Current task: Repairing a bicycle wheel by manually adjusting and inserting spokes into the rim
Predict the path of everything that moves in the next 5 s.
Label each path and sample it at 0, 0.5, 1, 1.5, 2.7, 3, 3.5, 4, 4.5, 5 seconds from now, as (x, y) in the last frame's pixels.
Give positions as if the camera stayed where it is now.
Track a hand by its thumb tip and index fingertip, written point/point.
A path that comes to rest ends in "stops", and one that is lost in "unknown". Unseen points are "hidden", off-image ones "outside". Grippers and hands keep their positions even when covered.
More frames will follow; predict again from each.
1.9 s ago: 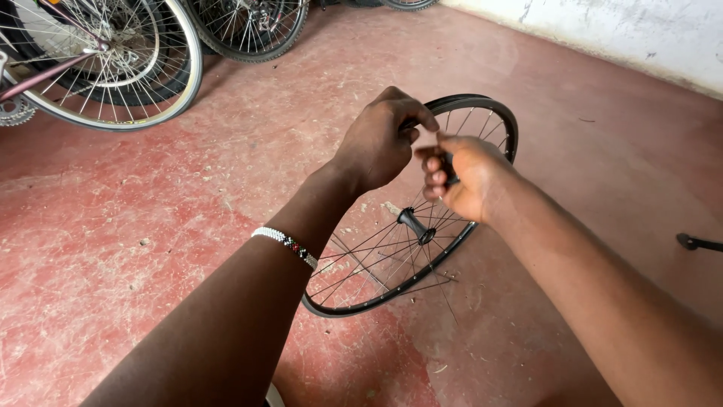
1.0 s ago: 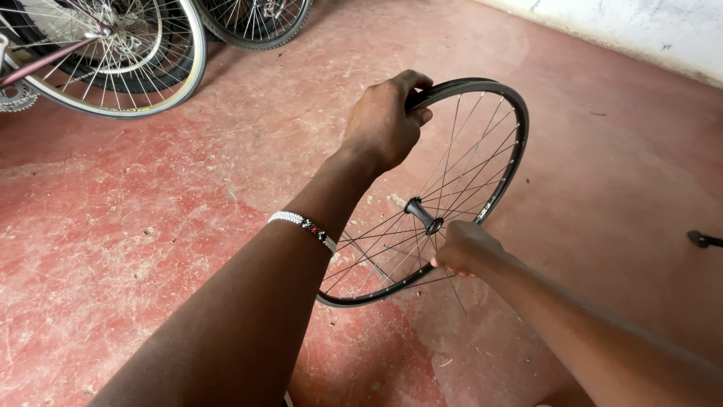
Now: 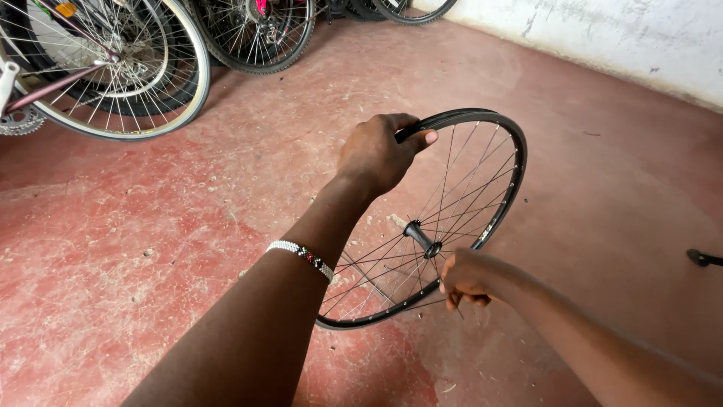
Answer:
black bicycle wheel without tire: (419, 227) (419, 228) (416, 228) (417, 229) (424, 231) (425, 234) (426, 229) (430, 241) stops
thin black spoke: (451, 296) (445, 267) (406, 225) (403, 223) hidden hidden (409, 221) hidden hidden hidden
left hand: (432, 139)/(422, 129) (434, 138)/(423, 129) (428, 136)/(420, 131) (430, 135)/(422, 134) (463, 145)/(453, 140) (463, 148)/(452, 144) (442, 125)/(431, 129) (407, 119)/(408, 137) (435, 135)/(430, 147) (438, 161)/(425, 173)
right hand: (445, 290)/(445, 287) (447, 276)/(451, 271) (445, 254)/(455, 252) (445, 256)/(444, 249) (430, 273)/(431, 237) (425, 272)/(430, 237) (426, 272)/(428, 231) (443, 278)/(430, 243) (460, 236)/(448, 240) (460, 199)/(456, 197)

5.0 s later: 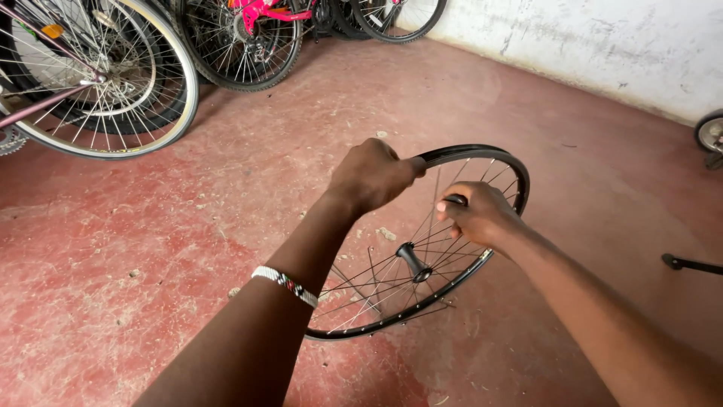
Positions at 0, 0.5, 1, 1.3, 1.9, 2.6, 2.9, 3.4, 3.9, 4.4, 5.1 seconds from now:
black bicycle wheel without tire: (409, 249) (397, 246) (396, 246) (397, 244) (397, 247) (399, 244) (402, 247) (397, 249) (397, 245) (393, 246) (404, 249)
small round spoke wrench: (454, 202) (432, 224) (424, 236) (422, 235) (417, 232) (409, 223) (418, 189) (425, 175) (419, 170) (416, 173) (412, 176)
left hand: (418, 173)/(406, 184) (403, 178)/(387, 172) (397, 178)/(386, 176) (396, 176)/(386, 175) (398, 178)/(388, 176) (412, 174)/(393, 177) (421, 170)/(401, 176) (415, 159)/(413, 170) (408, 155)/(409, 164) (418, 150)/(393, 167) (426, 181)/(415, 169)
right hand: (442, 209)/(439, 207) (427, 233)/(423, 222) (424, 249)/(413, 232) (428, 242)/(414, 227) (421, 231)/(415, 229) (413, 225)/(414, 217) (420, 183)/(422, 176) (412, 183)/(424, 176) (419, 178)/(411, 174) (401, 188)/(402, 201) (420, 189)/(413, 187)

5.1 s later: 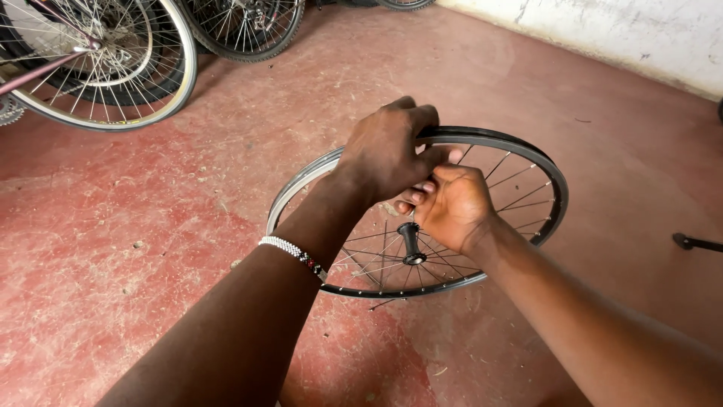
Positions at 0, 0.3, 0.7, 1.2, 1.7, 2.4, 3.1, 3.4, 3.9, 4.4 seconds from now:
small round spoke wrench: (425, 149) (433, 152) (433, 148) (438, 154) hidden hidden hidden hidden (439, 162) (440, 160)
left hand: (441, 154)/(429, 141) (429, 165)/(438, 141) (426, 161)/(437, 139) (445, 168)/(427, 147) (446, 159)/(423, 145) (445, 162)/(421, 147) (432, 162)/(412, 147) (427, 157)/(410, 141) (441, 172)/(453, 146) (437, 168)/(439, 149)
right hand: (433, 164)/(426, 161) (434, 164)/(440, 166) (433, 158)/(432, 162) (424, 164)/(418, 178) (425, 170)/(428, 182) (423, 163)/(422, 177) (424, 180)/(408, 165) (425, 165)/(410, 168) (441, 180)/(448, 180) (442, 175)/(457, 181)

